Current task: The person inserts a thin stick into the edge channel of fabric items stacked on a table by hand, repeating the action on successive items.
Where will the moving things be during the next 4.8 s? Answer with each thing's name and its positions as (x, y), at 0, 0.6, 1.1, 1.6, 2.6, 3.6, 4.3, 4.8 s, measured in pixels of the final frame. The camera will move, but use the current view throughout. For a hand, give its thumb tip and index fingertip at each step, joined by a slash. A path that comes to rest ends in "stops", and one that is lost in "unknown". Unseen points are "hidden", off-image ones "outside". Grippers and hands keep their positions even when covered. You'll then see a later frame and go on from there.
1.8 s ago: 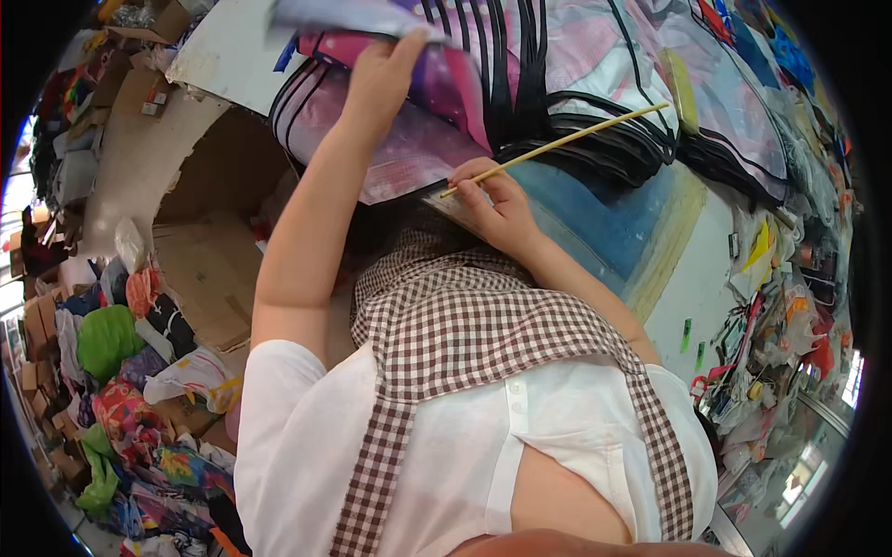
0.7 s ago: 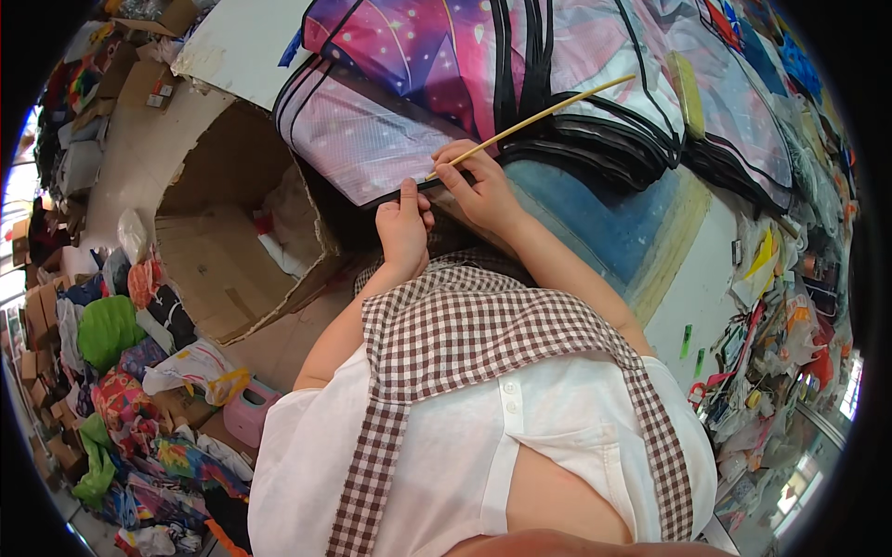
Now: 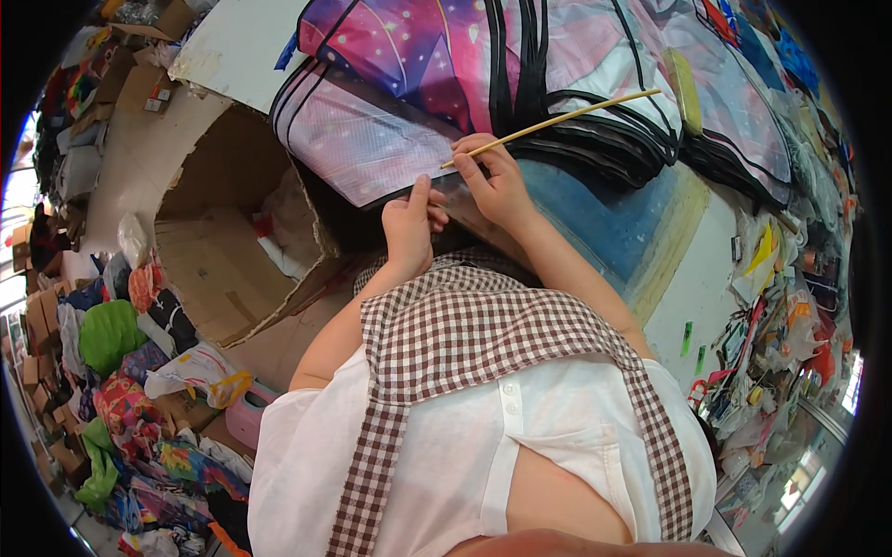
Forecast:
thin bamboo stick: (552, 121) (541, 125) (574, 142) (559, 109) (552, 115) (519, 111) (503, 103) (535, 107)
pink-purple fabric wing with black trim: (362, 142) (364, 142) (358, 104) (398, 47) stops
left hand: (416, 177)/(435, 203) (422, 172)/(437, 203) (383, 97)/(385, 99) (371, 182)/(379, 181) (358, 184)/(367, 190) (400, 162)/(424, 169) (386, 157)/(407, 183) (411, 154)/(430, 175)
right hand: (460, 158)/(461, 157) (453, 170)/(454, 164) (478, 180)/(472, 173) (467, 143)/(459, 137) (469, 147)/(459, 143) (447, 145)/(434, 143) (420, 155)/(421, 148) (445, 144)/(446, 140)

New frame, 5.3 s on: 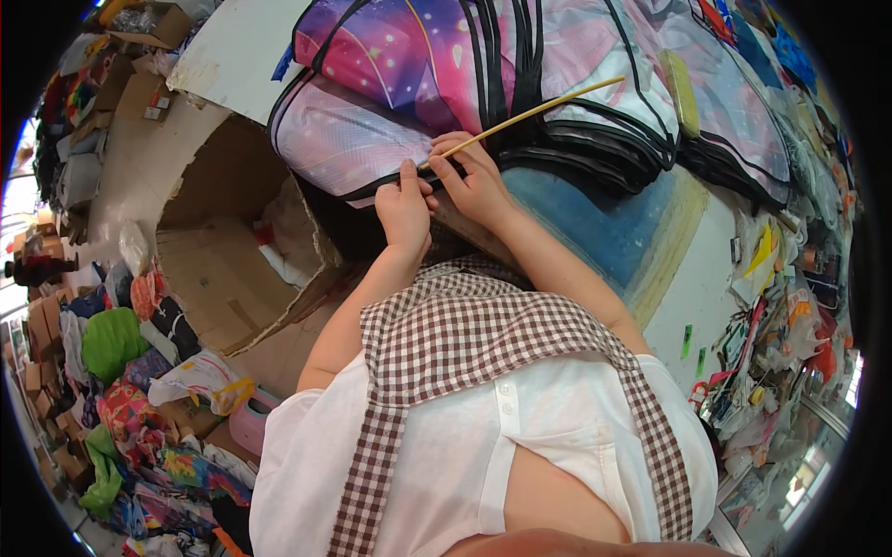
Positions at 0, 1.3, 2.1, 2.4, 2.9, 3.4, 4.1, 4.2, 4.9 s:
thin bamboo stick: (523, 116) (513, 86) (500, 95) (492, 95) (525, 99) (517, 99) (521, 74) (526, 79) (500, 88)
pink-purple fabric wing with black trim: (351, 141) (380, 57) (380, 57) (380, 57) (380, 57) (380, 57) hidden hidden hidden
pink-purple fabric wing with black trim: hidden (339, 134) (340, 133) (339, 133) (343, 132) (344, 132) (369, 51) stops
left hand: (406, 161)/(423, 189) (373, 157)/(388, 166) (384, 156)/(402, 182) (382, 155)/(400, 185) (403, 146)/(422, 169) (404, 146)/(421, 176) (355, 82)/(367, 77) (353, 152)/(364, 149) (379, 148)/(395, 174)
right hand: (436, 161)/(438, 155) (427, 130)/(420, 126) (420, 145)/(417, 143) (414, 151)/(414, 146) (436, 139)/(435, 135) (431, 146)/(433, 139) (439, 126)/(432, 121) (444, 129)/(434, 125) (418, 135)/(412, 128)

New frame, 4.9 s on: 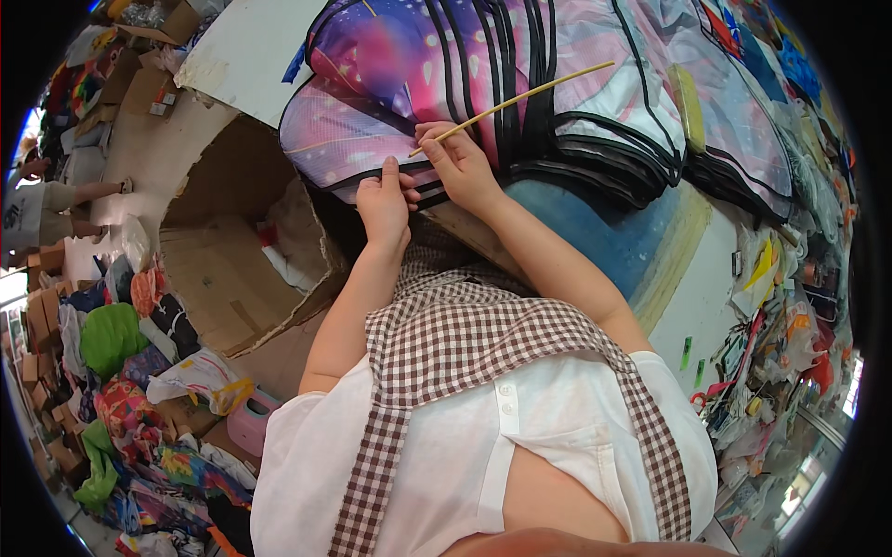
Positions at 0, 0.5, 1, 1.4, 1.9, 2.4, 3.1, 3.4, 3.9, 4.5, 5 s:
thin bamboo stick: (511, 100) (494, 99) (533, 109) (524, 108) (565, 108) stops
pink-purple fabric wing with black trim: (347, 136) (345, 137) (352, 136) (352, 137) (358, 135) (384, 56) stops
pink-purple fabric wing with black trim: hidden hidden hidden hidden hidden (353, 120) (360, 140) (350, 141) (362, 139) (354, 139) (364, 139)
left hand: (389, 156)/(404, 183) (388, 155)/(403, 184) (412, 151)/(428, 174) (409, 150)/(428, 175) (345, 164)/(345, 172) (450, 149)/(438, 142) (441, 179)/(430, 167) (449, 154)/(440, 150) (417, 197)/(400, 186) (446, 150)/(443, 147) (397, 187)/(392, 185)
right hand: (429, 145)/(423, 138) (418, 155)/(417, 150) (446, 145)/(444, 142) (438, 153)/(439, 148) (491, 115)/(478, 111) (506, 105)/(489, 101) (507, 105)/(491, 103) (505, 107)/(488, 104) (504, 109)/(489, 106) (475, 140)/(478, 135) (476, 143)/(476, 139)

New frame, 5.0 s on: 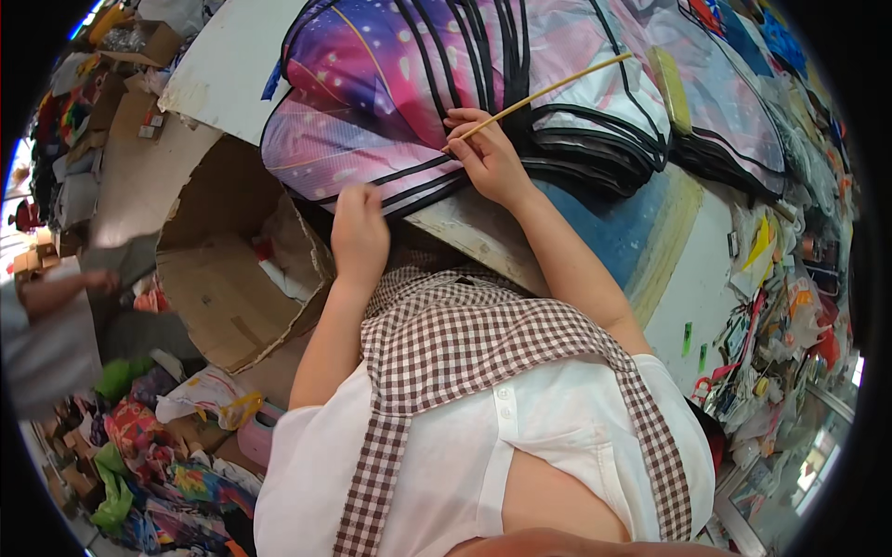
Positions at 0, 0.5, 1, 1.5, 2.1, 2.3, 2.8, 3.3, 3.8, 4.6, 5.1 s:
thin bamboo stick: (537, 95) (531, 90) (453, 76) (483, 67) (510, 112) (514, 113) (487, 117) (502, 119) (489, 118) (520, 123) (535, 130)
pink-purple fabric wing with black trim: (341, 150) (332, 150) (350, 66) (345, 71) (345, 71) (345, 71) (345, 71) (345, 71) (345, 71) (345, 71) hidden
left hand: (379, 195)/(374, 194) (334, 201)/(331, 181) (323, 64)/(333, 44) (390, 205)/(381, 191) (374, 220)/(383, 212) (366, 213)/(376, 208) (355, 209)/(365, 215) (387, 190)/(398, 208) (387, 187)/(402, 209) (410, 173)/(429, 202) (404, 176)/(421, 200)
right hand: (453, 144)/(453, 141) (453, 137)/(448, 134) (401, 148)/(394, 149) (421, 121)/(410, 124) (444, 158)/(429, 150) (449, 154)/(433, 157) (426, 178)/(413, 181) (421, 173)/(418, 171) (415, 183)/(415, 177) (439, 171)/(439, 168) (454, 163)/(448, 160)

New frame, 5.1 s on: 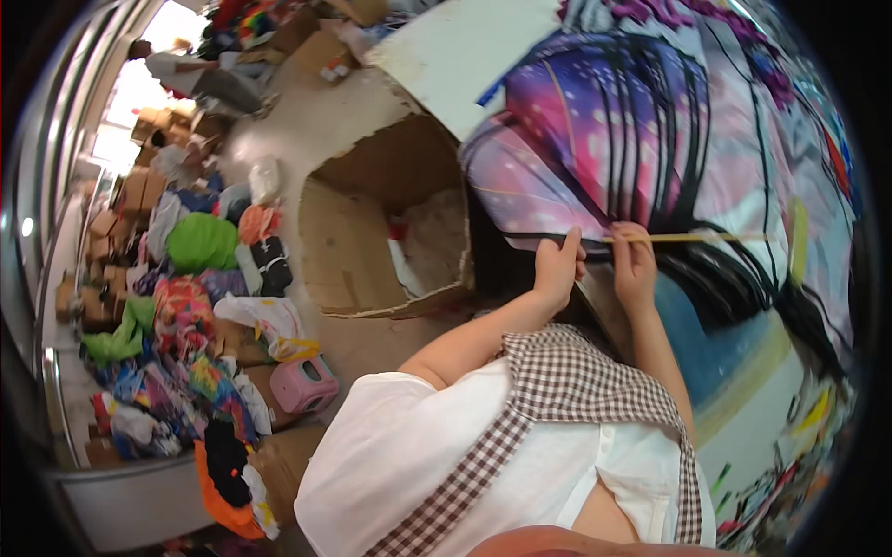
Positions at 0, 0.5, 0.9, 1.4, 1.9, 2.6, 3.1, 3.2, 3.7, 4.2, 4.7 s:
thin bamboo stick: (689, 237) (676, 209) (687, 227) (692, 238) (686, 238) (656, 214) (683, 216) (684, 217) (656, 217) (657, 219) (671, 223)
pink-purple fabric wing with black trim: (527, 189) (572, 119) (578, 133) stops
pink-purple fabric wing with black trim: hidden (503, 184) (503, 184) (517, 197) (520, 195) (519, 189) (519, 189) (523, 195) stops
left hand: (575, 228)/(579, 255) (630, 145)/(622, 130) (567, 236)/(566, 221) (533, 259)/(537, 234) (530, 249)/(532, 241) (556, 276)/(553, 267) (554, 255)/(560, 260) (550, 240)/(559, 261) (545, 238)/(553, 270) (546, 239)/(554, 269) (568, 239)/(574, 265)
right hand: (620, 236)/(616, 232) (608, 233)/(605, 230) (623, 245)/(617, 243) (626, 254)/(619, 252) (622, 254)/(613, 254) (598, 237)/(589, 236) (621, 231)/(611, 222) (619, 228)/(611, 218) (581, 243)/(580, 239) (577, 249)/(579, 242) (595, 246)/(595, 242)

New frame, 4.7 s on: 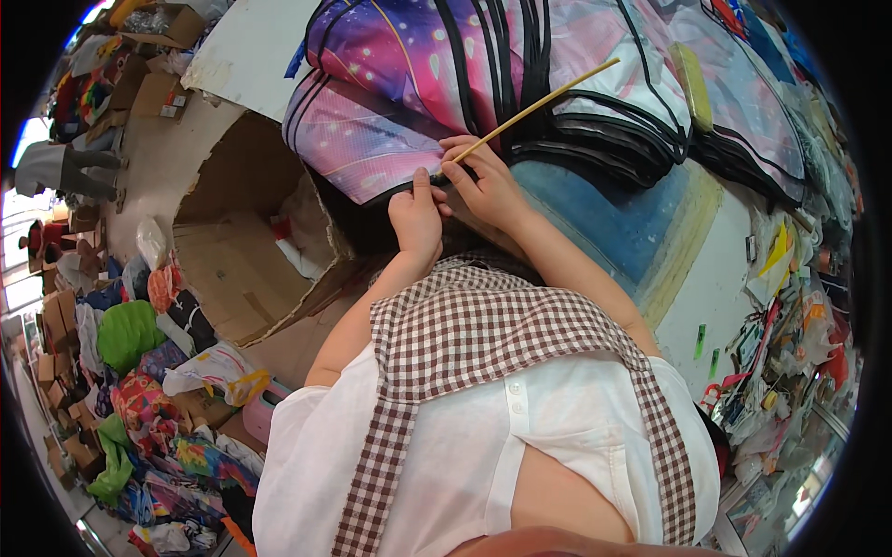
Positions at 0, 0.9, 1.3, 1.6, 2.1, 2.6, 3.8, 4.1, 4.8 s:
thin bamboo stick: (530, 109) (539, 118) (539, 117) (539, 116) (552, 119) (539, 93) (541, 104) (535, 106) (550, 100)
pink-purple fabric wing with black trim: (362, 143) (353, 150) (351, 150) (350, 152) (355, 144) (371, 46) (379, 63) stops
pink-purple fabric wing with black trim: hidden hidden hidden hidden hidden (328, 142) (339, 144) (345, 141) (346, 144)
left hand: (420, 170)/(439, 194) (406, 177)/(428, 197) (407, 178)/(428, 197) (410, 179)/(427, 198) (363, 170)/(380, 177) (419, 48)/(416, 40) (362, 190)/(359, 175) (331, 188)/(301, 205) (423, 160)/(445, 177)
right hand: (449, 166)/(449, 161) (461, 157)/(458, 156) (462, 156)/(458, 155) (462, 157)/(457, 155) (472, 155)/(463, 155) (465, 140)/(459, 139) (468, 151)/(459, 149) (463, 153)/(455, 151) (477, 137)/(469, 138)

